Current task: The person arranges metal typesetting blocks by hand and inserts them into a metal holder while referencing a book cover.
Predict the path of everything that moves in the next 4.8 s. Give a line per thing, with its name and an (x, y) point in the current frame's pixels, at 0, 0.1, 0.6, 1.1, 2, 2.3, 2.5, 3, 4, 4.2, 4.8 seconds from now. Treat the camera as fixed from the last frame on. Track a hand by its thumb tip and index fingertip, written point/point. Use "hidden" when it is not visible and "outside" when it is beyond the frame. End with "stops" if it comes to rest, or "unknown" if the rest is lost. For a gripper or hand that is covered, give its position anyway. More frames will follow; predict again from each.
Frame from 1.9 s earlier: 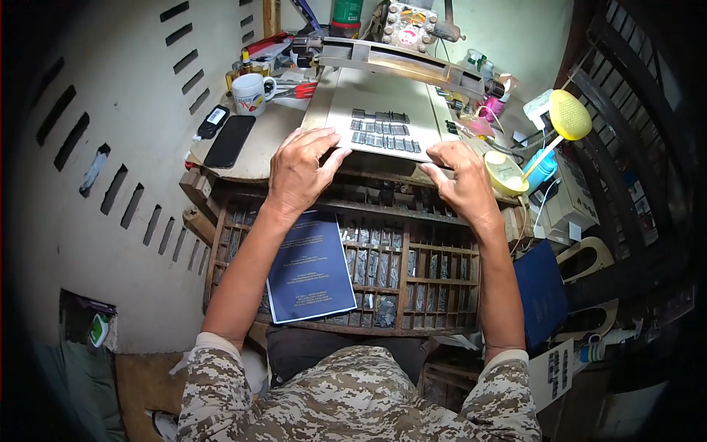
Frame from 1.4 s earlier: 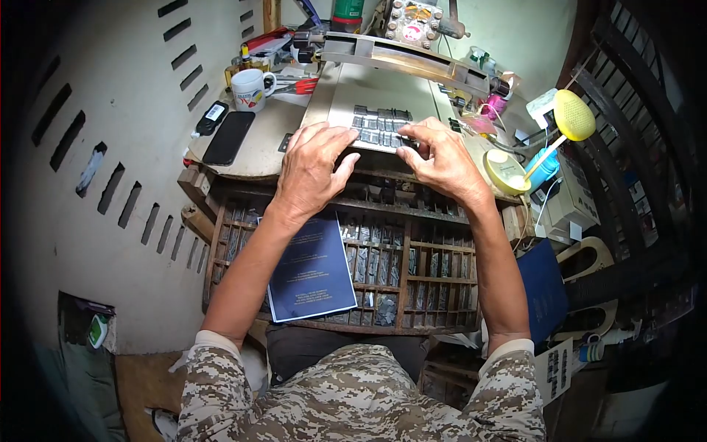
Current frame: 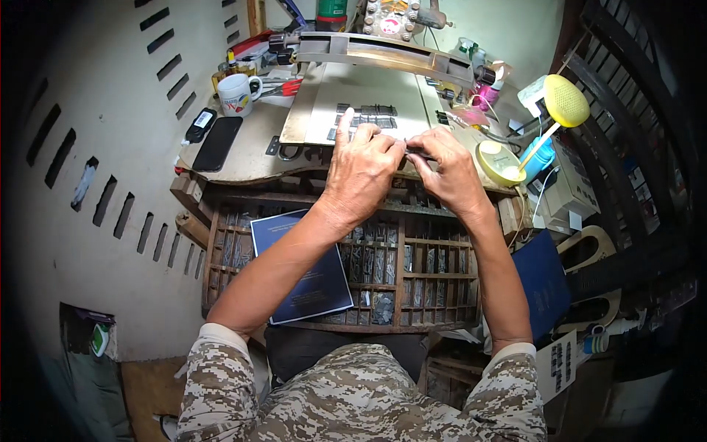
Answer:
short bunch of metal type: (411, 151) (410, 152) (411, 147) (414, 61) stops
short bunch of metal type: (359, 137) (359, 137) (359, 137) (359, 137) (359, 137) (347, 137) (344, 137) (380, 141) (392, 142) (391, 87) (383, 54)
left hand: (394, 157)/(398, 145) (397, 158)/(397, 151) (399, 152)/(400, 152) (397, 65)/(396, 60) (333, 126)/(340, 104) (326, 158)/(334, 130) (327, 159)/(334, 130) (344, 158)/(352, 125) (374, 151)/(385, 138) (369, 99)/(382, 87) (366, 65)/(370, 47)
right hand: (415, 159)/(411, 140) (416, 161)/(411, 147) (423, 158)/(413, 145) (429, 72)/(419, 56) (392, 147)/(389, 122) (357, 150)/(360, 128) (351, 150)/(358, 132) (376, 150)/(380, 137) (408, 155)/(394, 141) (407, 104)/(392, 88) (398, 68)/(386, 47)

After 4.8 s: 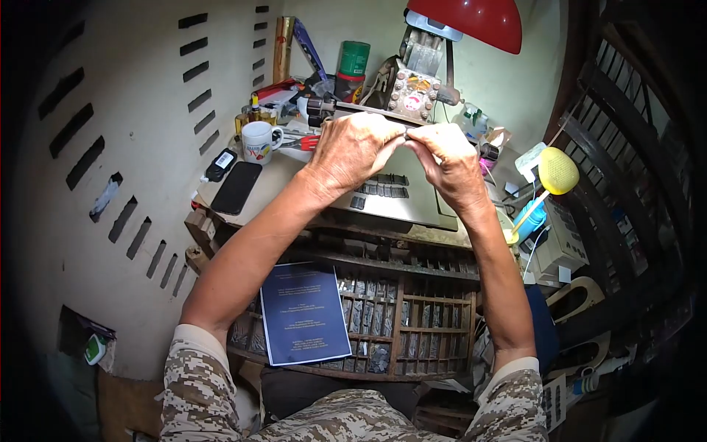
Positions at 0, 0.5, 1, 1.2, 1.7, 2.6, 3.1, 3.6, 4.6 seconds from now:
small bunch of metal type: (358, 203) (358, 203) (358, 203) (358, 203) (358, 203) (358, 203) (356, 205) (357, 208) (382, 119)
left hand: (391, 142)/(396, 125) (386, 146)/(383, 128) (381, 152)/(379, 135) (373, 161)/(375, 144) (343, 213)/(348, 194) (347, 213)/(353, 193) (346, 212)/(351, 200) (347, 215)/(353, 207) (366, 130)/(378, 121)
right hand: (417, 146)/(409, 127) (434, 148)/(421, 121) (486, 146)/(484, 129) (507, 149)/(502, 142) (514, 140)/(501, 132) (491, 154)/(485, 144) (365, 214)/(362, 200) (370, 219)/(361, 205) (394, 132)/(385, 120)

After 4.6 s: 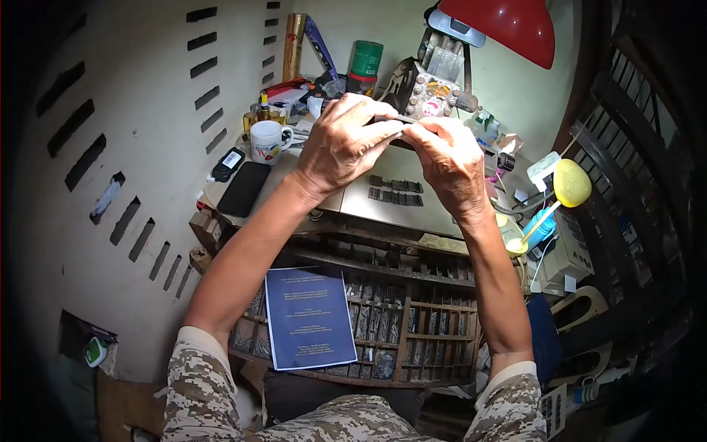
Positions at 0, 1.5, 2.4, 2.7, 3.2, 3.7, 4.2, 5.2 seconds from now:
long row of metal type: (395, 198) (395, 198) (395, 198) (397, 197) (403, 205) (403, 205) (406, 203) (410, 206)
left hand: (385, 136)/(399, 127) (347, 189)/(356, 170) (357, 199)/(357, 192) (361, 199)/(360, 192) (371, 206)/(370, 198) (387, 207)/(392, 195) (395, 209)/(393, 198) (405, 210)/(400, 198)
right hand: (414, 140)/(406, 127) (517, 163)/(512, 155) (454, 202)/(449, 191) (433, 203)/(429, 191) (438, 209)/(434, 197) (411, 215)/(413, 199) (412, 212)/(411, 202) (425, 215)/(416, 201)

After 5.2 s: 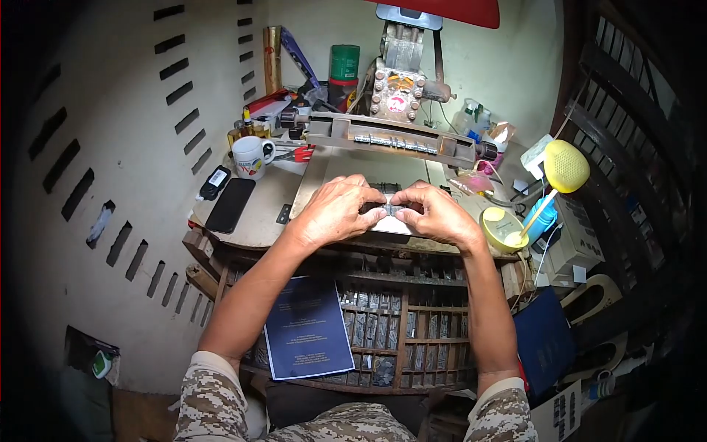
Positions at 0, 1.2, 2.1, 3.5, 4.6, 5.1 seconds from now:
left hand: (380, 214)/(376, 202) (356, 212)/(364, 196) (295, 253)/(294, 231) (267, 336)/(253, 317) (267, 335)/(256, 318) unknown
right hand: (404, 217)/(395, 203) (392, 219)/(390, 208) (413, 202)/(405, 191) (366, 210)/(357, 182) (362, 212)/(354, 185) (363, 212)/(348, 181)

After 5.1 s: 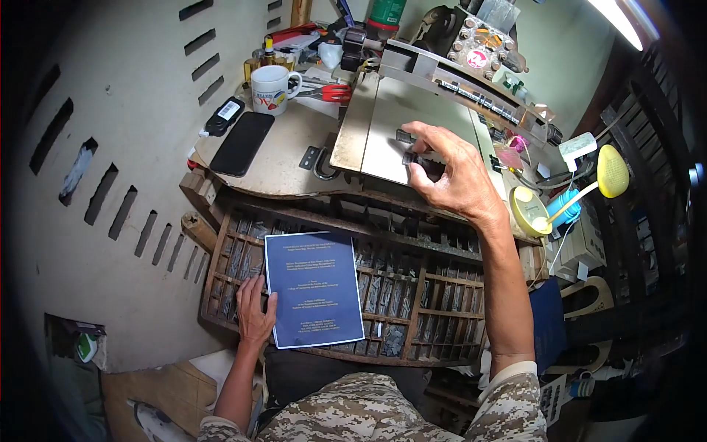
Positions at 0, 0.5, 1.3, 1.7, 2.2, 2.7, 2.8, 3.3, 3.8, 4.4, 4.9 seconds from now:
thin metal spacers: hidden (471, 169) (469, 192) (498, 121) (486, 101) (488, 100) (496, 101) (455, 187) (437, 200) (503, 105) (499, 102)
right hand: (421, 170)/(409, 131) (471, 178)/(471, 151) (474, 197)/(465, 183) (491, 144)/(490, 124) (494, 121)/(492, 104) (497, 120)/(494, 103) (504, 124)/(501, 106) (461, 196)/(457, 176) (445, 217)/(443, 203) (507, 120)/(508, 108) (503, 117)/(503, 104)

